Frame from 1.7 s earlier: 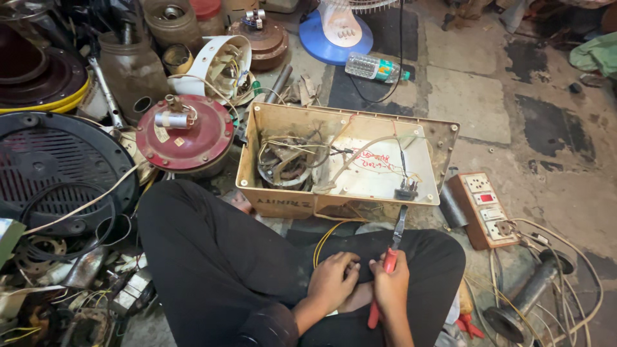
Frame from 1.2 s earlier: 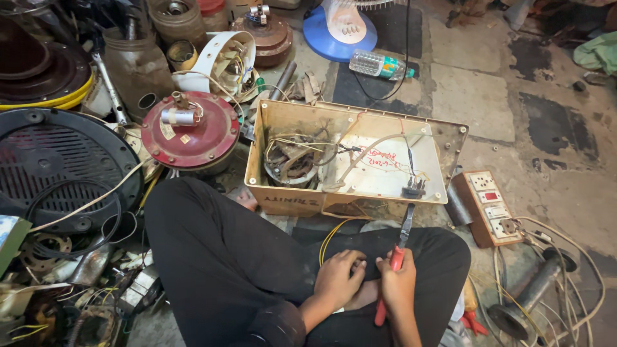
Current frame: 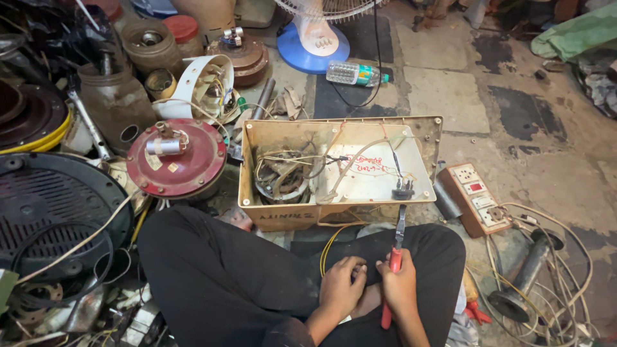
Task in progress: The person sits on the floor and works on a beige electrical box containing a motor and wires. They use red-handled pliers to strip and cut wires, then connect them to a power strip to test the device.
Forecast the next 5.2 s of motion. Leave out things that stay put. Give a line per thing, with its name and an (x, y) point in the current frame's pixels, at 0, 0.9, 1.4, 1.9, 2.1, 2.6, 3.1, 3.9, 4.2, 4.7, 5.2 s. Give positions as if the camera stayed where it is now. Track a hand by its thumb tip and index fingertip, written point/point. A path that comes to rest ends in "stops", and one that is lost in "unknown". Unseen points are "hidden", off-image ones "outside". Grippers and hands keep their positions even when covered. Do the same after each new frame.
red-handled pliers: (394, 262) (394, 262) (395, 262) (395, 262) (395, 262) (396, 255) (408, 271) (416, 294) stops
left hand: (363, 269)/(362, 265) (364, 269)/(362, 265) (364, 269)/(363, 265) (364, 269)/(363, 264) (364, 269)/(363, 264) (362, 271)/(364, 266) (360, 271)/(361, 268) (361, 270)/(362, 265) (359, 270)/(361, 265) (352, 266)/(355, 263) (482, 273)/(484, 256)
right hand: (379, 263)/(387, 258) (378, 263)/(387, 258) (377, 263)/(387, 258) (378, 263)/(387, 259) (378, 262)/(388, 258) (383, 260)/(405, 253) (393, 280)/(410, 267) (494, 265)/(494, 257) (533, 236)/(542, 220) (537, 228)/(542, 226) (533, 234)/(536, 233)

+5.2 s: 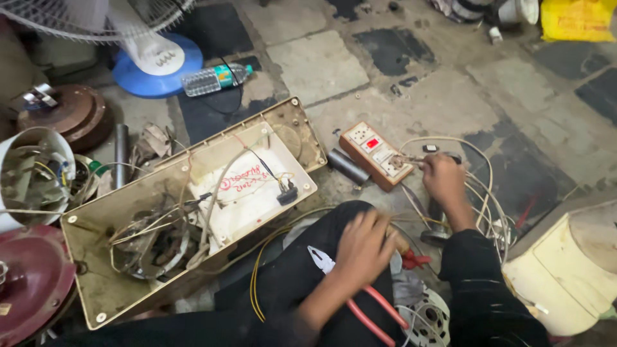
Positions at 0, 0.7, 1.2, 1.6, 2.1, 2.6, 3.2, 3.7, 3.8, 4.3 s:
beige plug with cord: (396, 162) (420, 117) (413, 162) stops
left hand: (388, 237)/(384, 219) (389, 205)/(385, 181) (326, 296)/(328, 284) outside outside outside outside outside outside outside
right hand: (422, 166)/(424, 163) (457, 145)/(456, 145) (387, 200)/(393, 189) (336, 216)/(348, 220) (345, 211)/(356, 220) (344, 211)/(354, 220) (338, 219)/(350, 230) (339, 217)/(350, 228) (337, 214)/(346, 224) (274, 193)/(276, 182)

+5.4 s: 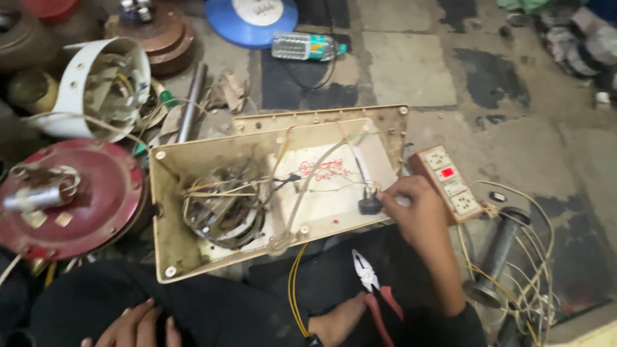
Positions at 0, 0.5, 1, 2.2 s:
beige box lid: (328, 118) (328, 118) (328, 118) (386, 87)
right hand: (383, 198)/(391, 197) (391, 213)/(391, 201) (433, 187)/(430, 180) (445, 120)/(465, 111)

